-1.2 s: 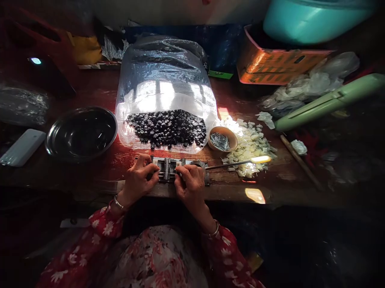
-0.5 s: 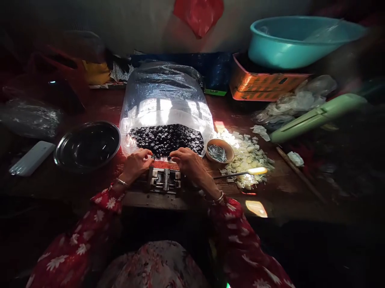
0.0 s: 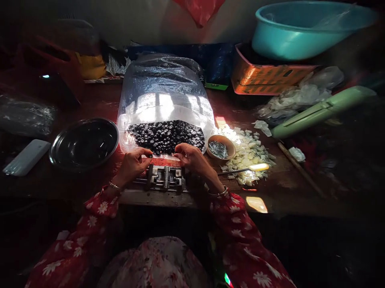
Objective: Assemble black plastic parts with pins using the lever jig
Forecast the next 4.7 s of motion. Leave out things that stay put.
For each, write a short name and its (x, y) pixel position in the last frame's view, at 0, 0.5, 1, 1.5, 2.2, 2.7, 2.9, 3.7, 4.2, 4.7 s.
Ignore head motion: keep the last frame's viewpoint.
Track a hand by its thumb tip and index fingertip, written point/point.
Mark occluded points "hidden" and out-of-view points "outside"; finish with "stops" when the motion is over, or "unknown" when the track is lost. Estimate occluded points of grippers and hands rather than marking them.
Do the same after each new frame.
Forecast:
left hand: (151, 159)/(153, 155) (155, 173)/(159, 170) (158, 172)/(160, 171) (158, 170)/(158, 172) (158, 170)/(157, 169) (158, 170)/(157, 169) (158, 170)/(158, 168) (149, 174)/(151, 171) stops
right hand: (176, 155)/(174, 155) (176, 173)/(174, 173) (178, 172)/(176, 174) (176, 172)/(174, 174) (196, 158)/(193, 157) (217, 145)/(220, 146) (223, 144)/(220, 146) (168, 170)/(166, 172) (167, 178)/(167, 182) (182, 174)/(180, 174)

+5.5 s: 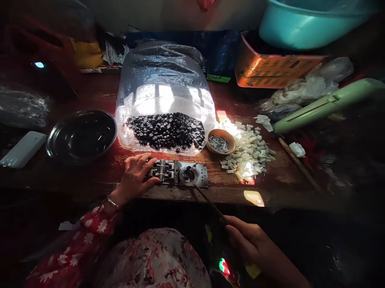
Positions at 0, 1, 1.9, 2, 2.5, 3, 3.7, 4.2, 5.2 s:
jig lever with yellow handle: (223, 220) hidden (241, 179) (240, 171) (238, 165) stops
left hand: (159, 179)/(157, 160) (161, 182)/(159, 158) (161, 174)/(161, 175) (161, 173)/(162, 174) (109, 144)/(104, 144) (152, 146)/(151, 143) (153, 164)/(158, 163) (154, 174)/(159, 171) (153, 163)/(155, 160)

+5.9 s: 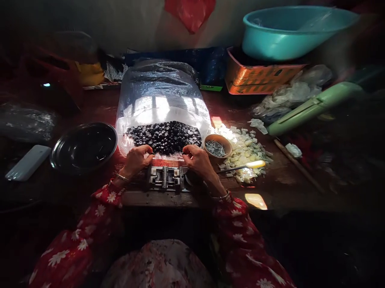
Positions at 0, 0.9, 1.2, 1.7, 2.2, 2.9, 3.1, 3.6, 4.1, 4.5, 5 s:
left hand: (152, 155)/(153, 155) (156, 171)/(159, 172) (156, 171)/(159, 172) (155, 171)/(157, 172) (156, 171)/(157, 171) (156, 170)/(157, 169) (156, 170)/(157, 168) (153, 170)/(154, 168) (166, 173)/(168, 173) (161, 171)/(162, 174) (161, 176)/(162, 178)
right hand: (184, 156)/(181, 154) (176, 173)/(170, 172) (173, 172)/(171, 174) (176, 171)/(173, 170) (212, 148)/(210, 149) (218, 145)/(215, 149) (222, 146)/(218, 150) (220, 150)/(217, 153) (174, 173)/(171, 176) (170, 172)/(168, 172) (187, 171)/(183, 171)

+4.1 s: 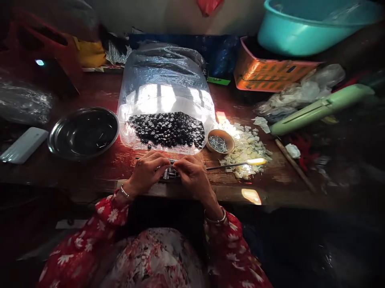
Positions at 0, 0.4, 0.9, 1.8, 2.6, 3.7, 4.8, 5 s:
jig lever with yellow handle: (236, 165) (236, 165) (236, 165) (240, 170) (221, 213) (190, 220) (238, 176) (237, 170)
black plastic wheels on a pin: hidden hidden hidden hidden hidden hidden (152, 164) (127, 135)
left hand: (169, 164)/(170, 165) (163, 162)/(164, 165) (162, 167)/(164, 169) (162, 171)/(160, 158) (163, 180)/(160, 157) (164, 181)/(160, 158) (157, 164)/(156, 165) (123, 144)/(120, 144)
right hand: (176, 165)/(173, 167) (172, 163)/(170, 163) (189, 163)/(185, 163) (238, 170)/(236, 169) (221, 218)/(211, 218) (187, 225)/(180, 231) (223, 175)/(220, 171) (217, 172)/(215, 168)

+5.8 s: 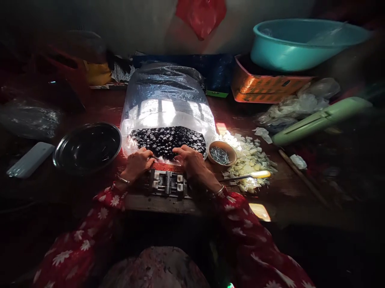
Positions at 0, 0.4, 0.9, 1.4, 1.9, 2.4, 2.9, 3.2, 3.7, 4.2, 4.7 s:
left hand: (153, 158)/(152, 157) (154, 163)/(156, 161) (160, 182)/(163, 180) (160, 186)/(161, 184) (158, 185)/(161, 183) (159, 183)/(163, 176) (157, 152)/(159, 149) (156, 157)/(159, 155) (160, 175)/(163, 173) stops
right hand: (177, 155)/(173, 152) (183, 155)/(178, 156) (183, 163)/(184, 163) (174, 185)/(176, 186) (178, 183)/(177, 187) (178, 182)/(178, 184) (178, 155)/(177, 158) (179, 158)/(178, 161) (179, 165)/(178, 165) (176, 176)/(176, 178) (176, 176)/(175, 177)

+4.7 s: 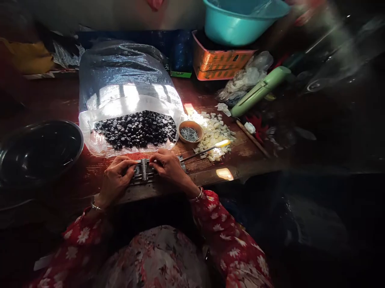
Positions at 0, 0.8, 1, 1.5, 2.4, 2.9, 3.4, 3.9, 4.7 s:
jig lever with yellow handle: (206, 150) (206, 150) (206, 150) (206, 150) (206, 150) (206, 150) (206, 150) (210, 183) (196, 204)
left hand: (135, 166)/(138, 165) (134, 166)/(137, 164) (134, 166)/(137, 164) (133, 166)/(137, 164) (132, 167)/(135, 164) (132, 168)/(135, 165) (132, 168)/(134, 164) (141, 180)/(135, 163) (143, 183)/(136, 161)
right hand: (151, 163)/(151, 165) (195, 130)/(190, 133) unknown

